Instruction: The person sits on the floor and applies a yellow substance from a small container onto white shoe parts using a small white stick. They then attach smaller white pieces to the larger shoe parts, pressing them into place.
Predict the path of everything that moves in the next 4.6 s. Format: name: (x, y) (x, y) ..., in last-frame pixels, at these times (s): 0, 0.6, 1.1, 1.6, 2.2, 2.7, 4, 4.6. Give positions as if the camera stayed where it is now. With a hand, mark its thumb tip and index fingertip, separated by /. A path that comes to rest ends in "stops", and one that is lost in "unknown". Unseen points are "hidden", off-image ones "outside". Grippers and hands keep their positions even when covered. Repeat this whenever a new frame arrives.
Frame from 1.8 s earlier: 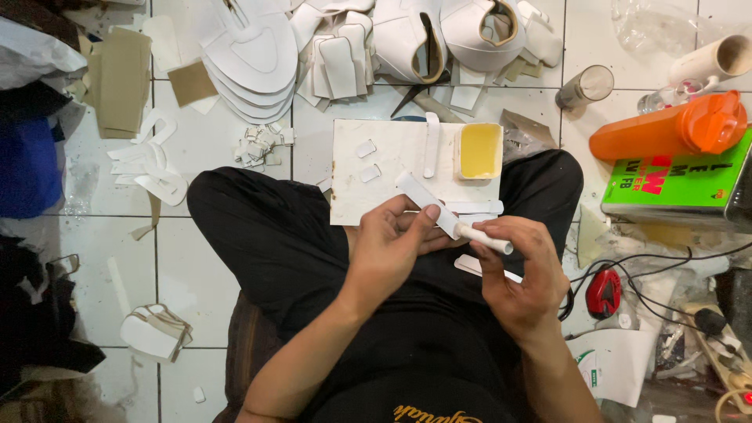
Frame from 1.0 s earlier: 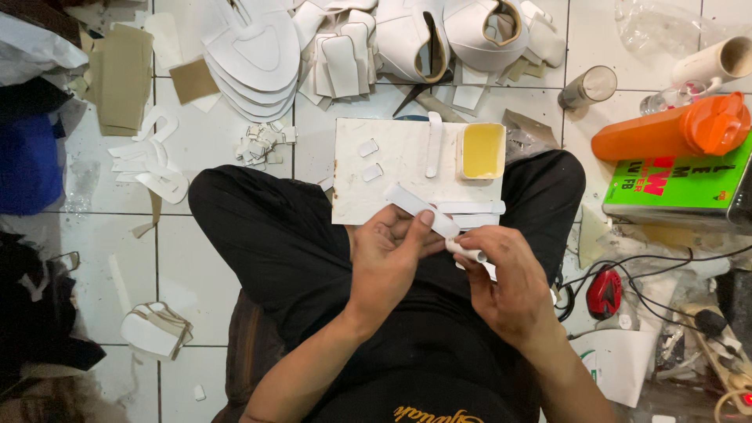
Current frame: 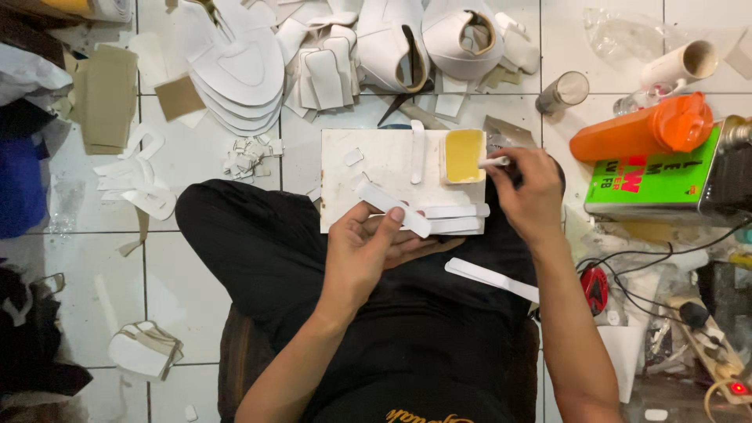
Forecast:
small white glue stick: (495, 162) (490, 157) (477, 206) (455, 238) (461, 236) (456, 245) (573, 266) (582, 267)
white shoe strap: (394, 208) (381, 203) (383, 202) (398, 223) (402, 224) (407, 221) (391, 150) (391, 151)
left hand: (399, 219)/(401, 225) (392, 211)/(387, 215) (398, 211)/(395, 215) (425, 230)/(418, 234) (422, 236)/(417, 241) (430, 233)/(420, 243) (386, 160)/(372, 169) (440, 249)/(436, 229)
right hand: (487, 172)/(496, 163) (482, 167)/(495, 156) (467, 217)/(475, 204) (448, 245)/(456, 233) (457, 245)/(462, 231) (452, 257)/(456, 235) (570, 275)/(582, 255) (584, 276)/(594, 261)

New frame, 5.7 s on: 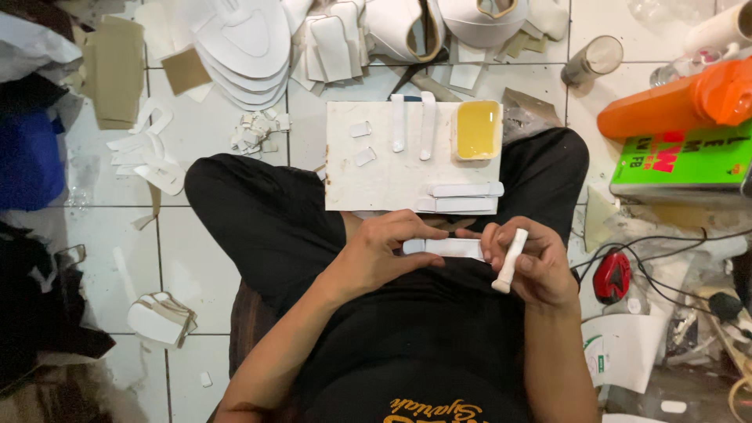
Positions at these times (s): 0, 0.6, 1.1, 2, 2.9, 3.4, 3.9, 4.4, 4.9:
small white glue stick: (510, 260) (497, 274) (500, 247) (458, 244) (454, 249) (467, 236) (544, 252) (461, 264) (447, 260)
white shoe strap: (447, 248) (422, 260) (365, 236) (403, 277) (399, 287) (405, 288) (406, 254) (406, 217) (409, 225)
left hand: (442, 266)/(447, 242) (410, 280)/(422, 254) (383, 207)/(389, 205) (431, 263)/(432, 255) (429, 265)/(431, 259) (432, 272)/(435, 261) (401, 229)/(401, 220) (417, 230)/(422, 222) (422, 234)/(409, 249)
right hand: (519, 273)/(501, 249) (504, 281)/(484, 266) (510, 257)/(495, 238) (447, 252)/(457, 233) (447, 260)/(448, 243) (464, 246)/(466, 233) (544, 264)/(564, 246) (467, 277)/(460, 255) (476, 265)/(436, 258)

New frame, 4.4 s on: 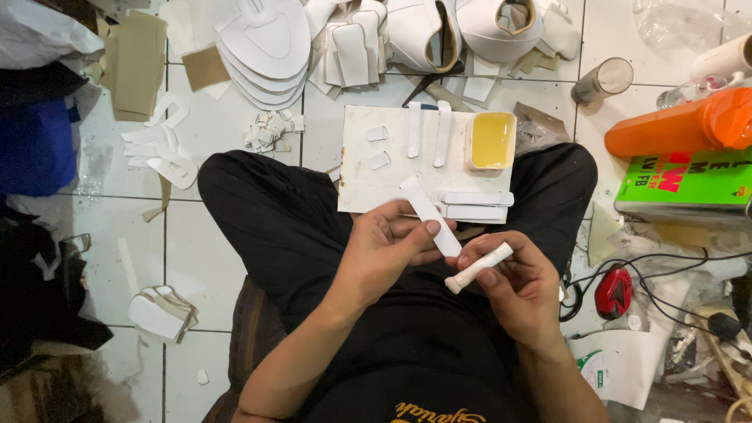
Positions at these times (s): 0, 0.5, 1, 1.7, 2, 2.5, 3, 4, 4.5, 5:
small white glue stick: (479, 267) (465, 262) (464, 273) (465, 270) (566, 278) (546, 269) (549, 264) (608, 259) (597, 230) (597, 231)
white shoe strap: (430, 217) (436, 224) (432, 220) (424, 225) (374, 194) (347, 116) (352, 128) stops
left hand: (437, 232)/(440, 225) (442, 236)/(428, 250) (440, 235)/(428, 246) (429, 239)/(425, 249) (376, 204)/(379, 209) (348, 128)/(341, 104) (358, 139)/(337, 123) (448, 208)/(447, 197) (486, 216)/(474, 197) (470, 223)/(469, 211)
right hand: (486, 279)/(478, 259) (493, 269)/(455, 259) (491, 275)/(456, 271) (497, 280)/(458, 270) (566, 280)/(568, 272) (546, 279)/(553, 265) (550, 275)/(559, 258) (603, 266)/(624, 259) (595, 235)/(610, 231) (595, 238)/(609, 233)

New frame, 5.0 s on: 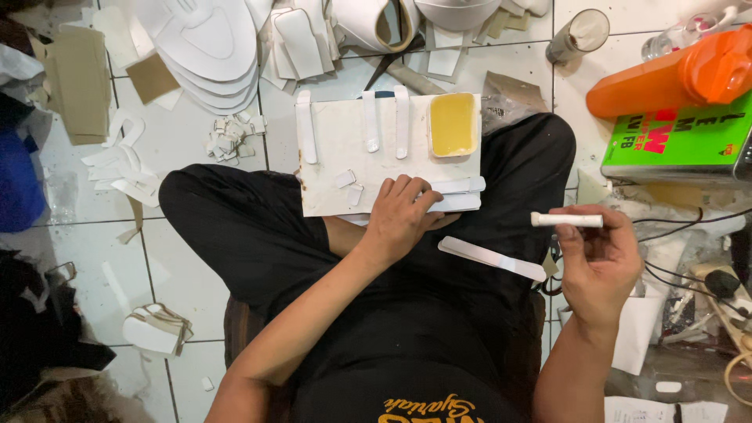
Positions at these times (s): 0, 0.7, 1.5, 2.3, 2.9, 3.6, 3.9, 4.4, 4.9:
small white glue stick: (566, 220) (453, 125) (462, 153) (413, 249) (407, 250) (395, 267) (409, 269) (429, 266) (404, 267)
white shoe strap: (452, 186) (344, 202) (315, 206) (338, 218) (339, 221) (343, 221) (345, 221) (347, 225) (353, 208)
left hand: (440, 215)/(436, 204) (339, 212)/(366, 202) (349, 228)/(355, 208) (382, 242)/(383, 249) (381, 245)/(381, 261) (389, 248)/(390, 264) (379, 246)/(377, 259) (376, 252)/(374, 258) (384, 238)/(372, 249)
right hand: (564, 228)/(580, 221) (447, 135)/(452, 126) (460, 162)/(468, 151) (410, 258)/(417, 244) (402, 257)/(408, 248) (395, 272)/(390, 263) (406, 275)/(402, 265) (431, 277)/(429, 264) (402, 280)/(399, 265)

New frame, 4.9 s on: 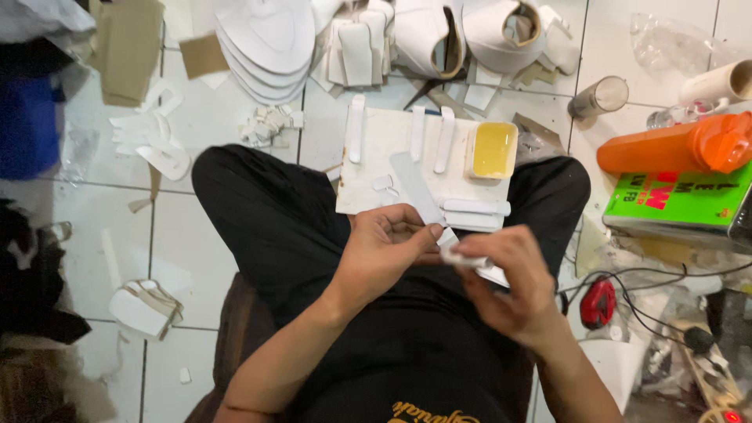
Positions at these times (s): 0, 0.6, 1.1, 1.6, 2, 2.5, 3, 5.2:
small white glue stick: (466, 258) (517, 265) (435, 260) (403, 254) (419, 221) (439, 214) (472, 230) (589, 206)
white shoe strap: (422, 200) (366, 129) (402, 219) (383, 231) (402, 196) (386, 152) (382, 144) (388, 134)
left hand: (441, 233)/(427, 242) (363, 157)/(357, 171) (367, 223)/(362, 219) (372, 215)/(387, 205) (390, 198)/(396, 201) (380, 138)/(380, 126) (378, 132)/(374, 127) unknown
right hand: (461, 271)/(465, 255) (514, 272)/(518, 261) (433, 273)/(428, 265) (402, 265)/(396, 250) (420, 224)/(416, 210) (441, 217)/(437, 207) (475, 234)/(470, 225) (581, 209)/(594, 212)

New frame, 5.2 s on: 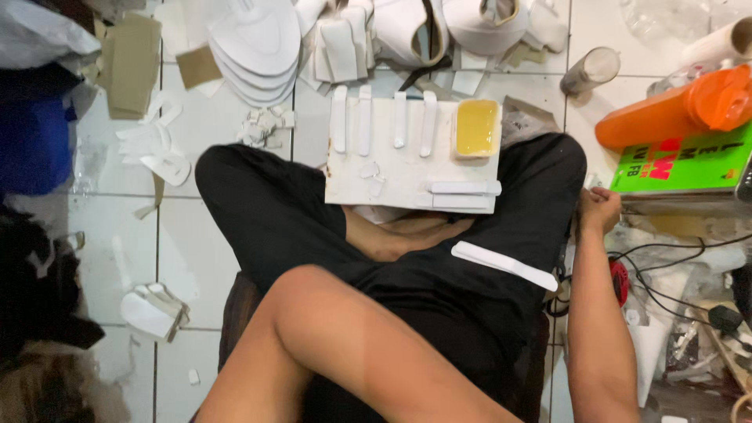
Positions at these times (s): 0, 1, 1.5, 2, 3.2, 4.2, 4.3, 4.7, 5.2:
small white glue stick: (591, 186) hidden hidden hidden hidden (621, 151) (621, 151) (621, 151) hidden
white shoe strap: (428, 123) (428, 123) (427, 120) (422, 79) (449, 223) (573, 175) (590, 174) (651, 186) (541, 245)
white shoe upper: (486, 22) (486, 22) (486, 22) (486, 22) (486, 22) outside outside outside (466, 169)
right hand: (583, 189)/(597, 192) (547, 203)/(547, 201) (535, 198)/(533, 194) (528, 180)/(519, 175) (455, 201)/(432, 217) (586, 168)/(580, 169) (600, 168)/(595, 171) (665, 180)/(651, 180) (546, 231)/(529, 227)

